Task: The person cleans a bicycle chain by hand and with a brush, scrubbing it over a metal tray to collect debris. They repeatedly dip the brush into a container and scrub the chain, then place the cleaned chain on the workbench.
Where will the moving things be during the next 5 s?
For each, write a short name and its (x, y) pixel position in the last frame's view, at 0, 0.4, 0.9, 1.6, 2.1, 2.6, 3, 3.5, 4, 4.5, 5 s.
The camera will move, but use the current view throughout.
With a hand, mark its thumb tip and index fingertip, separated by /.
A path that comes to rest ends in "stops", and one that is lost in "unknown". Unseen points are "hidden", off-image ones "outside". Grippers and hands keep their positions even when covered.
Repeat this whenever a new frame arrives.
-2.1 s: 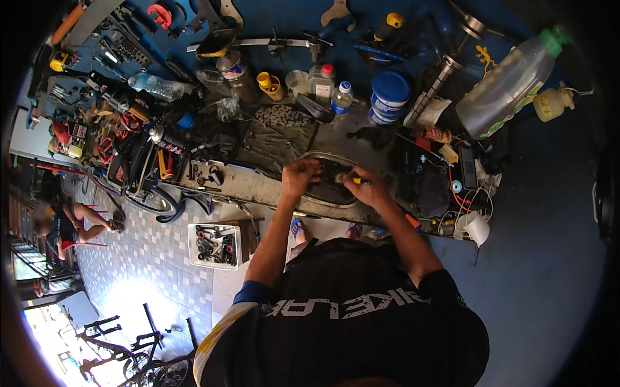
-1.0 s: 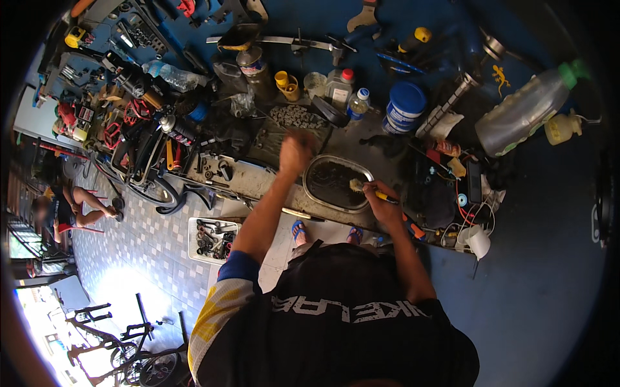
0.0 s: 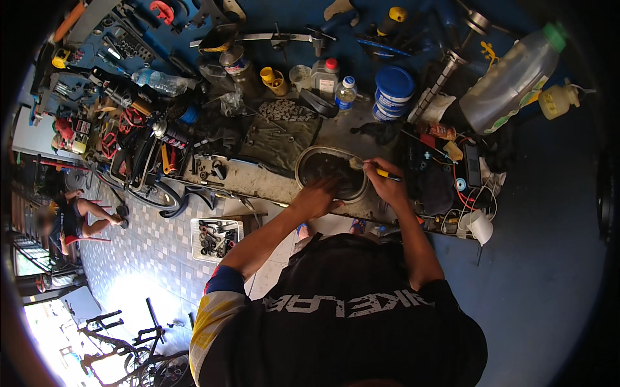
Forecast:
yellow-handled brush: (379, 172) (377, 171) (371, 175) (356, 167) (355, 168) (354, 172) (360, 178) (359, 181) (352, 166) (342, 169) (358, 181)
left hand: (341, 206)/(342, 184) (369, 201)/(358, 171) (322, 164)/(323, 160) (321, 160)/(322, 158) (315, 162)/(316, 158) (314, 163)/(315, 161) (316, 163)/(315, 160) (318, 167)/(313, 155) (316, 168)/(313, 153) (316, 169)/(313, 153) (318, 170)/(320, 160)
right hand: (366, 165)/(366, 165) (364, 163)/(365, 161) (359, 170)/(359, 168) (343, 158)/(343, 161) (338, 161)/(341, 164) (341, 165)/(342, 166) (349, 179)/(351, 171) (349, 183)/(356, 174) (336, 160)/(345, 167) (331, 163)/(340, 166) (347, 179)/(351, 172)

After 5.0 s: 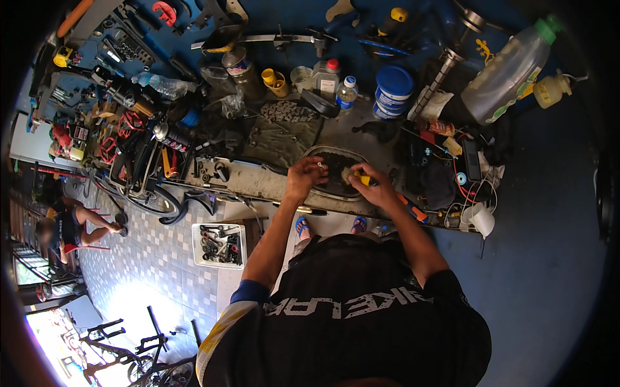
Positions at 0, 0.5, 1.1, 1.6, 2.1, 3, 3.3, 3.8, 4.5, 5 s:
yellow-handled brush: (361, 179) (355, 167) (349, 172) (345, 179) (370, 177) (357, 166) (355, 167) (358, 175) (349, 168) (352, 163)
left hand: (321, 170)/(322, 160) (320, 165)/(320, 153) (315, 162)/(317, 151) (315, 159)/(318, 154) (330, 163)/(329, 160) (319, 163)/(312, 151) (317, 162)/(309, 155) (317, 161)/(316, 157) stops
right hand: (350, 177)/(353, 170) (341, 165)/(342, 163) (337, 171)/(339, 166) (338, 182)/(338, 170) (362, 177)/(364, 171) (346, 162)/(344, 160) (342, 162)/(339, 161) (353, 173)/(354, 168) (343, 162)/(341, 158) (343, 159)/(341, 154)

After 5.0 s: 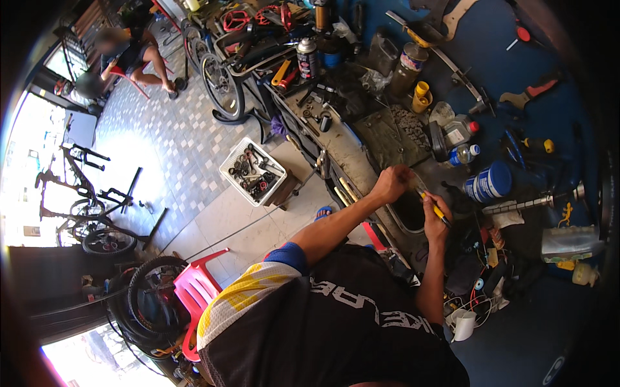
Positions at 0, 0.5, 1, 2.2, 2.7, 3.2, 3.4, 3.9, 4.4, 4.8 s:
yellow-handled brush: (434, 207) (430, 209) (434, 211) (422, 211) (418, 217) (414, 216) (414, 216) (414, 216) (417, 219) (425, 219)
dark greasy rag: (349, 98) (349, 98) (349, 98) (349, 98) (349, 98) (349, 98) (350, 90) (381, 125) stops
left hand: (405, 184)/(408, 176) (406, 189)/(406, 181) (407, 193)/(407, 180) (379, 120)/(381, 117) (388, 130)/(393, 126) (350, 105)/(354, 91) (360, 83)/(356, 74) (387, 127)/(390, 116) (388, 181)/(382, 171) (381, 182)/(378, 172)
right hand: (426, 198)/(426, 193) (427, 203)/(427, 200) (426, 200)/(425, 198) (414, 213)/(424, 203) (418, 230)/(426, 211) (429, 226)/(445, 216) (429, 232)/(440, 228) (423, 230)/(430, 215) (415, 236)/(409, 222) (419, 228)/(421, 215)

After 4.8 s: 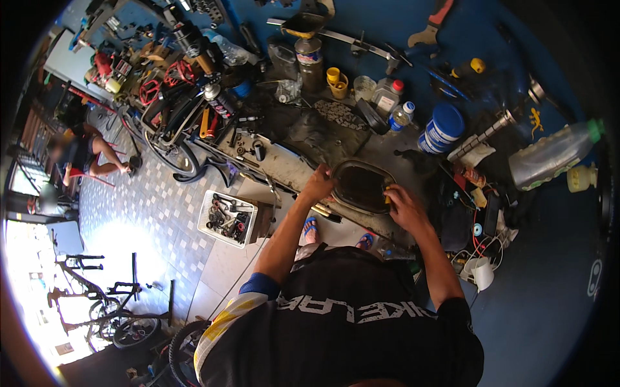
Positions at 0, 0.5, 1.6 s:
yellow-handled brush: (388, 197) (388, 148) (313, 6)
oval metal tray: (362, 187) (332, 141) (254, 20)
left hand: (335, 180)/(330, 172) (292, 147)/(288, 139) (228, 26)/(229, 28)
right hand: (390, 206)/(385, 194) (381, 150)/(388, 142) (298, 11)/(305, 6)

